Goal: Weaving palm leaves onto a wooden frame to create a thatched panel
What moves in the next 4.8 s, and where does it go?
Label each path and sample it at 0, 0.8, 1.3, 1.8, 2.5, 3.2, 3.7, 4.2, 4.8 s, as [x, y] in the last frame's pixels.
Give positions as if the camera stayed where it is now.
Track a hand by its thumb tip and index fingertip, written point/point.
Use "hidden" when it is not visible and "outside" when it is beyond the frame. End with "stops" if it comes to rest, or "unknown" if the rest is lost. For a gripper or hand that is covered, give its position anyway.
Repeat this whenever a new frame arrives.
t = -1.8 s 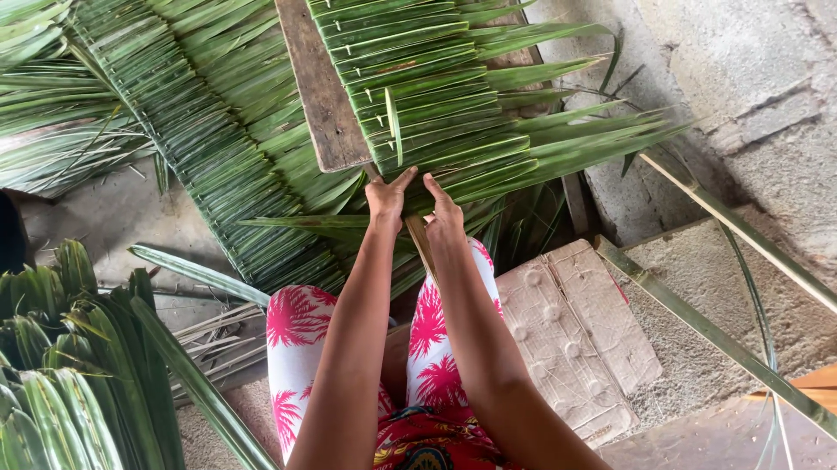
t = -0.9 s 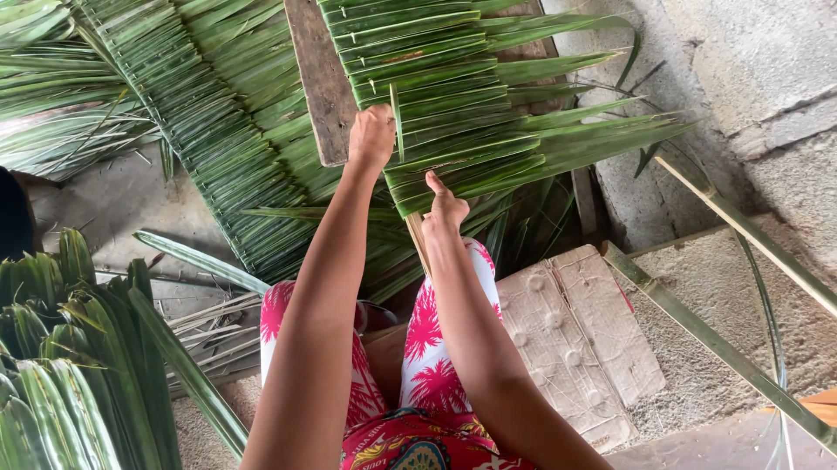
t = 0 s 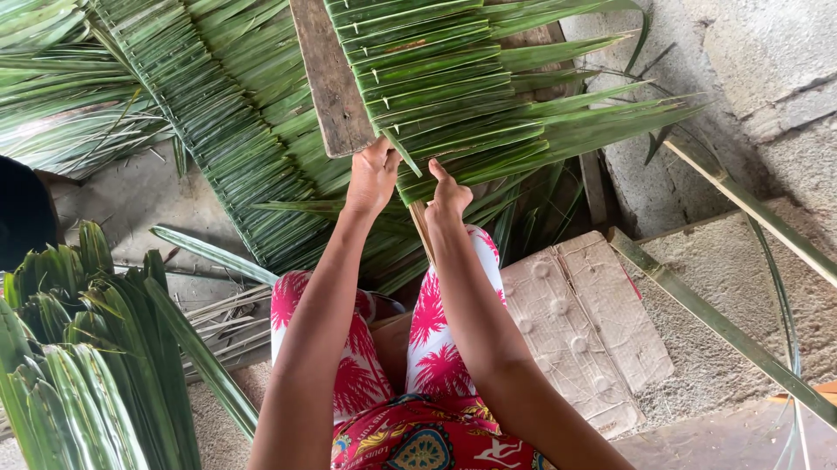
thin stitching strip: [403, 154] [418, 160] [437, 156] [426, 158] [430, 169] stops
left hand: [395, 156]/[399, 154] [405, 162]/[406, 162] [419, 160]/[413, 161] [375, 181]/[377, 171] [433, 238]/[431, 233] [412, 203]/[418, 200] [442, 203]/[430, 196] [439, 206]/[430, 199] [432, 182]/[423, 181]
right hand: [425, 153]/[448, 177] [429, 160]/[448, 182] [427, 155]/[447, 176] [435, 168]/[449, 180] [438, 165]/[457, 183] [435, 158]/[457, 180] [429, 151]/[455, 178] [425, 155]/[450, 179] [431, 158]/[439, 175]

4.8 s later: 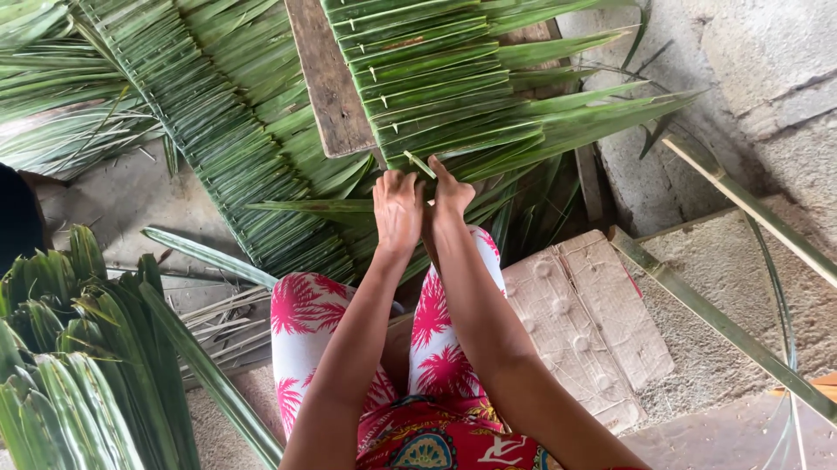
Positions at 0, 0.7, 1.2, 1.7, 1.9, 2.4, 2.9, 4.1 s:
palm thatch panel on wooden stick: [429, 78] [427, 63] [431, 64] [431, 65] [428, 65] [425, 50] [412, 58] [419, 51]
thin stitching strip: [418, 164] [422, 193] [456, 273] [461, 285] [463, 290] hidden hidden hidden
left hand: [424, 182]/[415, 181] [460, 227]/[461, 223] [535, 376]/[546, 380] [543, 416]/[551, 408] [544, 412]/[555, 407] [411, 362]/[388, 323] [348, 363]/[339, 342] [341, 351]/[339, 340]
right hand: [423, 157]/[431, 174] [432, 142]/[450, 167] [439, 157]/[446, 157] [439, 159]/[446, 156] [438, 156]/[448, 158] [450, 198]/[454, 204] [443, 251]/[446, 255] [450, 251]/[457, 254]

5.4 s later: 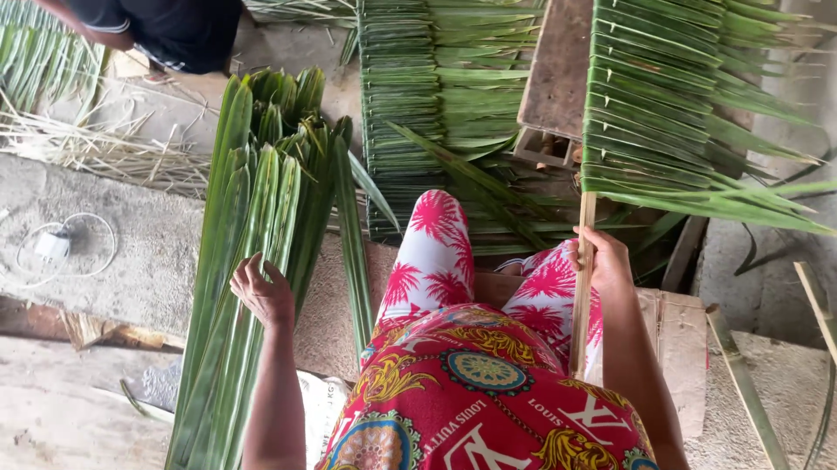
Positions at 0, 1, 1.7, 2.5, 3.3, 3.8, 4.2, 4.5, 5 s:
palm thatch panel on wooden stick: [654, 85] [640, 96] stops
long green palm leaf: [277, 235] [279, 239] [263, 244] [298, 271] [389, 310] [385, 322] stops
broad green palm leaf: [256, 232] [256, 232] [253, 257] [285, 279] [279, 285] [226, 288] [219, 322] stops
long glossy palm leaf: [213, 235] [213, 235] [213, 235] [213, 235] [213, 235] [213, 235] [185, 255] [198, 262] [197, 249]
left hand: [264, 264]/[260, 254] [300, 241]/[257, 228] [276, 249]/[257, 243] [334, 202]/[326, 193] [318, 200]/[313, 188] [263, 199]/[261, 183] [219, 150]/[211, 135] [241, 194]/[216, 177] [313, 223]/[310, 232]
right hand: [582, 225]/[576, 226] [608, 237]/[604, 228] [615, 237]/[607, 228] [469, 254]/[469, 233] [421, 259]/[423, 252] [415, 279]/[408, 262] [421, 276]/[414, 259] [429, 270]/[424, 255] [426, 266]/[424, 258]

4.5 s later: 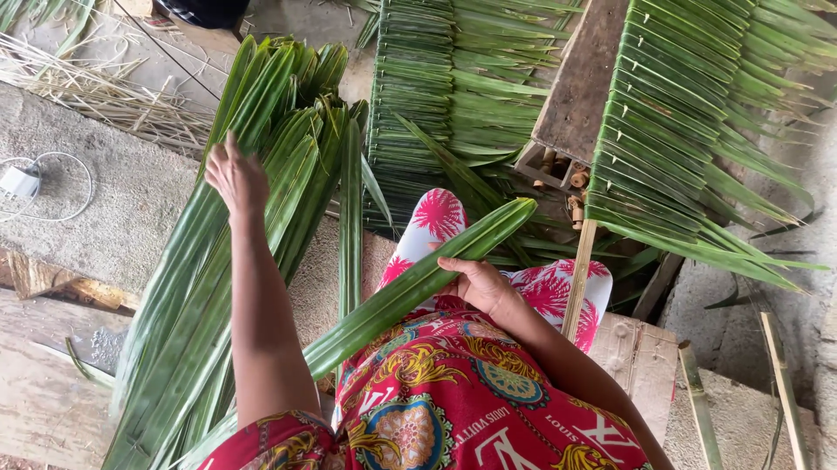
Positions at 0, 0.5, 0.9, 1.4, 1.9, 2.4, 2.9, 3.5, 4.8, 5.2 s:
long green palm leaf: [386, 308] [383, 309] [387, 302] [381, 297] [415, 287] [412, 289] [414, 293] [411, 259] hidden [618, 265]
narrow dark green palm leaf: [351, 255] [351, 255] [352, 246] [367, 168] [421, 254] [421, 254] [421, 263] [413, 248] hidden [613, 251]
left hand: [249, 154]/[226, 131] [319, 197]/[315, 205] [367, 229]/[336, 216] [377, 149]/[355, 100] [448, 231]/[434, 204] [444, 240]/[435, 212] [450, 245]/[437, 220] [479, 273]/[440, 204] [457, 262]/[461, 234] [461, 256]/[466, 243]
right hand: [436, 261]/[431, 246] [434, 257]/[431, 249] [436, 254]/[436, 247] [446, 246]/[445, 244] [453, 234]/[453, 232] [453, 232]/[453, 227] [456, 228]/[460, 233] [518, 195]/[523, 198] unknown

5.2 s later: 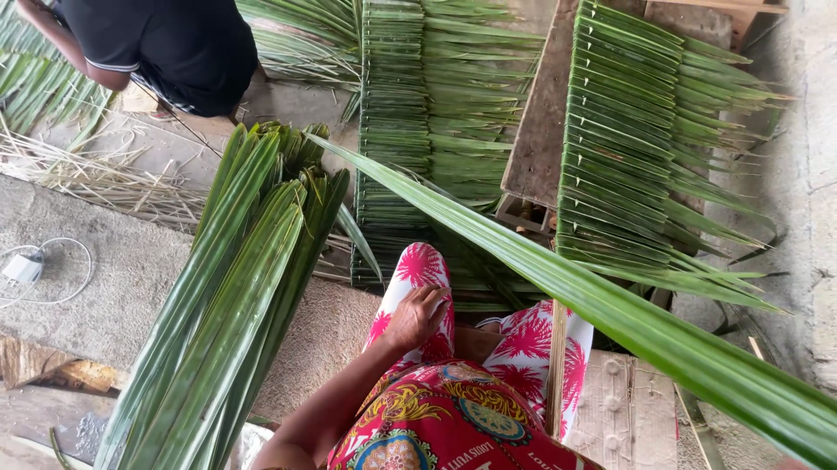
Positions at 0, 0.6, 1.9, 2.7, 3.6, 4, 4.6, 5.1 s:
long green palm leaf: [602, 300] [535, 277] [518, 251] [516, 266] [484, 267] [484, 265] [487, 261] [491, 260]
narrow dark green palm leaf: [595, 287] [523, 254] [503, 221] [500, 240] [483, 250] [483, 248] [485, 244] [490, 244]
left hand: [447, 305]/[450, 291] [539, 335]/[528, 340] [558, 328]/[561, 322] [545, 288]/[562, 256] [556, 292]/[565, 256] stops
right hand: [805, 403]/[778, 414] [657, 334]/[651, 342] [648, 298]/[643, 299] [636, 293]/[634, 297] [591, 272]/[588, 278] [592, 281]/[579, 288] [606, 283]/[589, 288] [570, 261]/[560, 279]

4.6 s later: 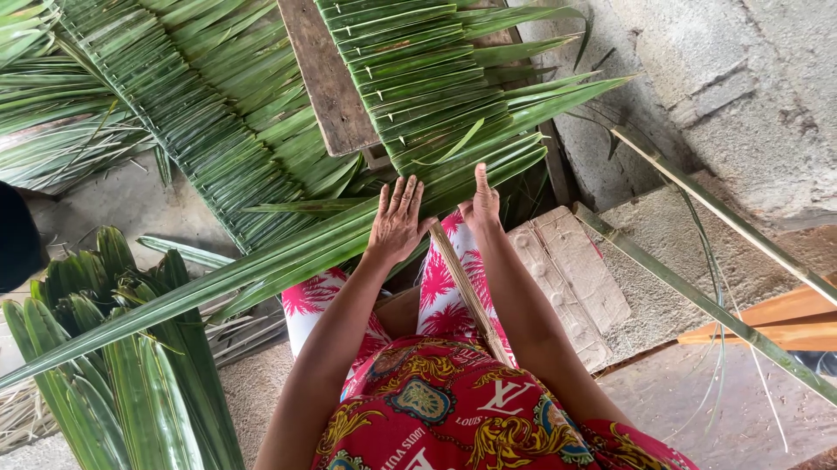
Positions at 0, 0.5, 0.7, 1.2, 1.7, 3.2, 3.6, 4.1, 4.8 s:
palm thatch panel on wooden stick: [416, 72] [416, 72] [416, 72] [416, 72] [416, 72] [379, 50] [381, 56] [411, 73] [409, 71]
long green palm leaf: [369, 232] [369, 231] [369, 232] [368, 230] [371, 234] [453, 189] [455, 190] [444, 183] [438, 183]
narrow dark green palm leaf: [356, 219] [356, 218] [356, 218] [355, 219] [358, 225] [448, 173] [449, 175] [441, 170] [435, 170]
left hand: [438, 220]/[422, 183] [439, 219]/[422, 184] [438, 217]/[421, 183] [397, 206]/[388, 198] [423, 186]/[403, 201] [424, 177]/[420, 185] [421, 177]/[418, 185] [418, 172]/[415, 180] [408, 173]/[407, 176]
right hand: [481, 173]/[474, 184] [436, 179]/[443, 197] [435, 179]/[443, 195] [437, 181]/[447, 189] [435, 183]/[446, 194] [451, 181]/[452, 212] [475, 156]/[465, 172] [461, 146]/[469, 163] [461, 155]/[470, 170]

